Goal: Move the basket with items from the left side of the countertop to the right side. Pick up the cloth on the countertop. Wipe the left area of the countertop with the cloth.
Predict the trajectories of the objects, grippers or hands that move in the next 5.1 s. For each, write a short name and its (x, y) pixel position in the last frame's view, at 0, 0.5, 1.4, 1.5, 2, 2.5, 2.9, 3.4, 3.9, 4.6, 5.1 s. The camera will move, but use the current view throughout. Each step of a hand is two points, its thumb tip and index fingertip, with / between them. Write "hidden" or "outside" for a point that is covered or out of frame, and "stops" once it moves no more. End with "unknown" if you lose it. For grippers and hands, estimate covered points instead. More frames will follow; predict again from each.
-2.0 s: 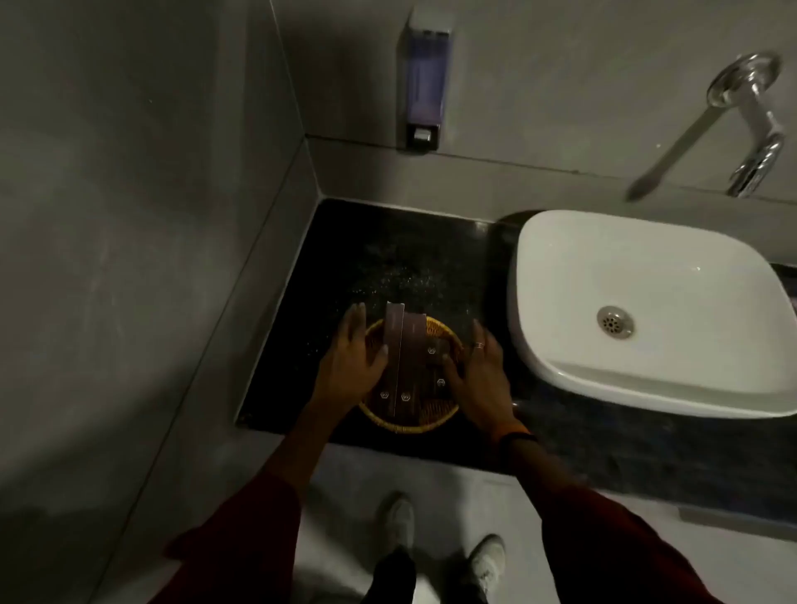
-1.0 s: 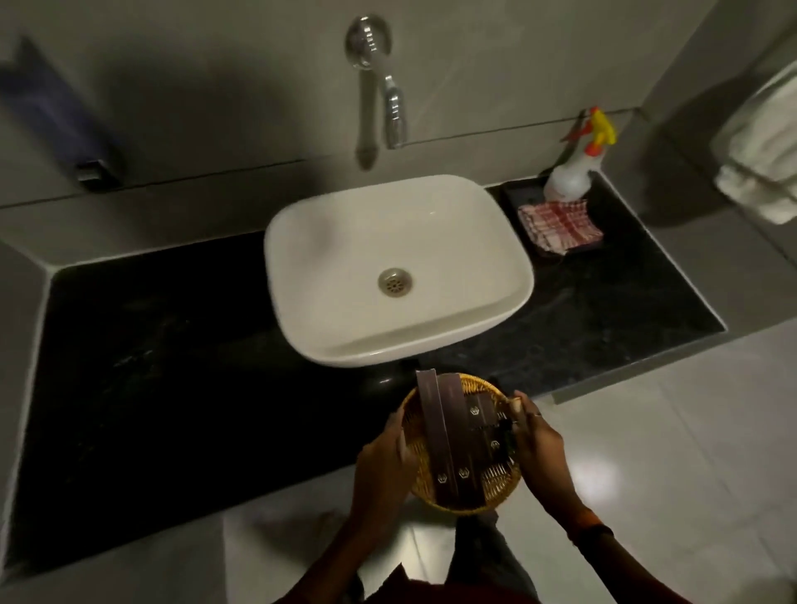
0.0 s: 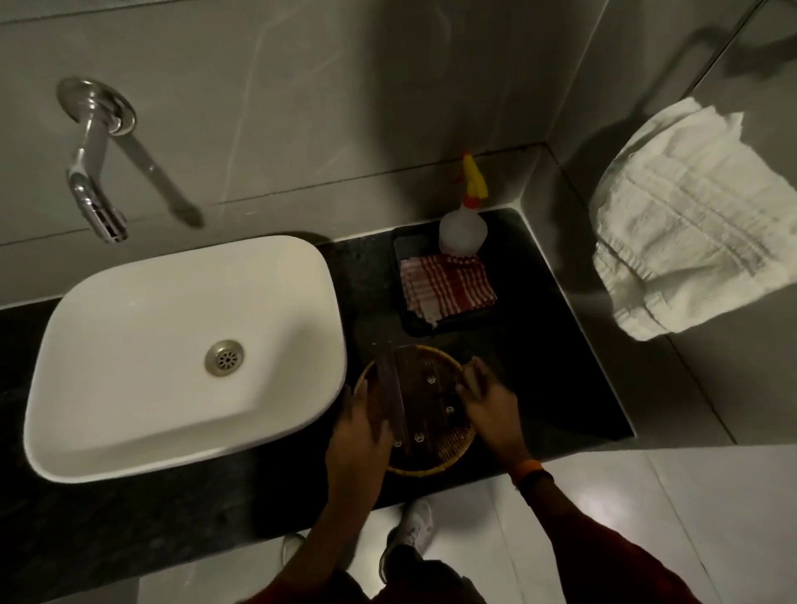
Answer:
round wicker basket with toiletries: (418, 410) (435, 421) stops
red and white checked cloth: (447, 286) (451, 283) (266, 344) (160, 400) outside (10, 518) (38, 454) outside outside outside outside
left hand: (389, 419)/(367, 378) (429, 276)/(428, 277) (221, 330)/(226, 320) (116, 377)/(114, 365) outside outside outside outside outside outside outside
right hand: (459, 385)/(466, 363) (470, 274)/(478, 260) (325, 299)/(295, 301) (225, 348)/(207, 374) (10, 557)/(5, 553) outside/(62, 491) (17, 454)/(78, 427) outside outside/(22, 431) outside/(41, 452) outside/(32, 453)

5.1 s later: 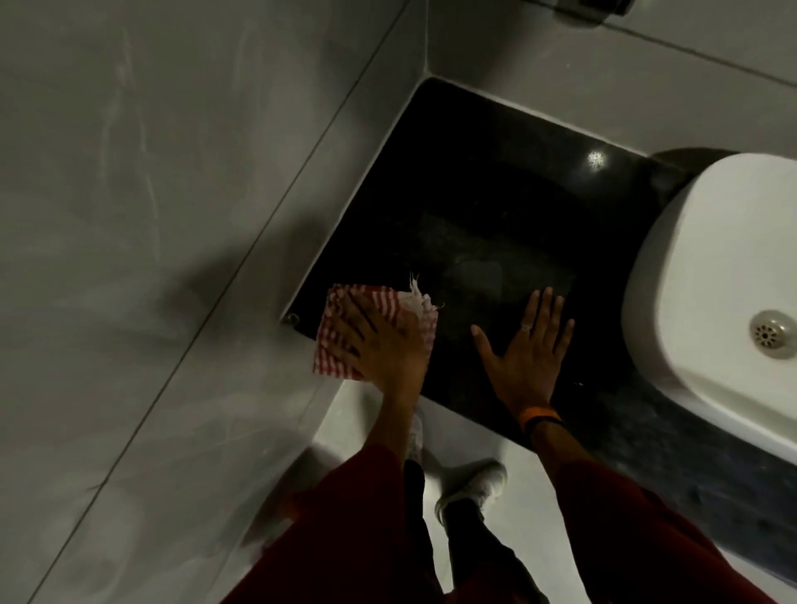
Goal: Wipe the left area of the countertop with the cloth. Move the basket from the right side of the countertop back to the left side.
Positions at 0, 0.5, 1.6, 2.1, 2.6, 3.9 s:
red and white checked cloth: (376, 333) (399, 343) (517, 368) (514, 268) (540, 218) (518, 214)
left hand: (413, 308)/(359, 298) (366, 244)/(351, 221) (432, 289)/(418, 251) (435, 292)/(424, 252) (447, 302)/(439, 257) outside
right hand: (478, 327)/(540, 296) (379, 377)/(366, 339) (490, 353)/(517, 328) (466, 264)/(492, 228) (498, 228)/(534, 191) outside

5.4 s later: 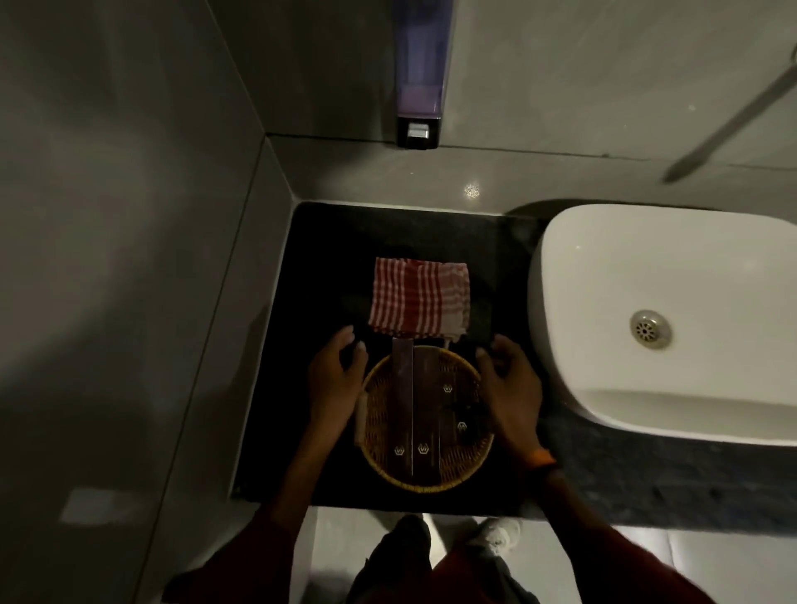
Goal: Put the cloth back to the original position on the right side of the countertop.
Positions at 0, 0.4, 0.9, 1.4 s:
red and white checked cloth: (420, 298) (423, 296) (619, 282) outside
left hand: (360, 344)/(349, 328) (399, 280)/(391, 280) (577, 249)/(571, 242) outside
right hand: (479, 351)/(493, 340) (449, 280)/(445, 302) (673, 290)/(671, 285) outside

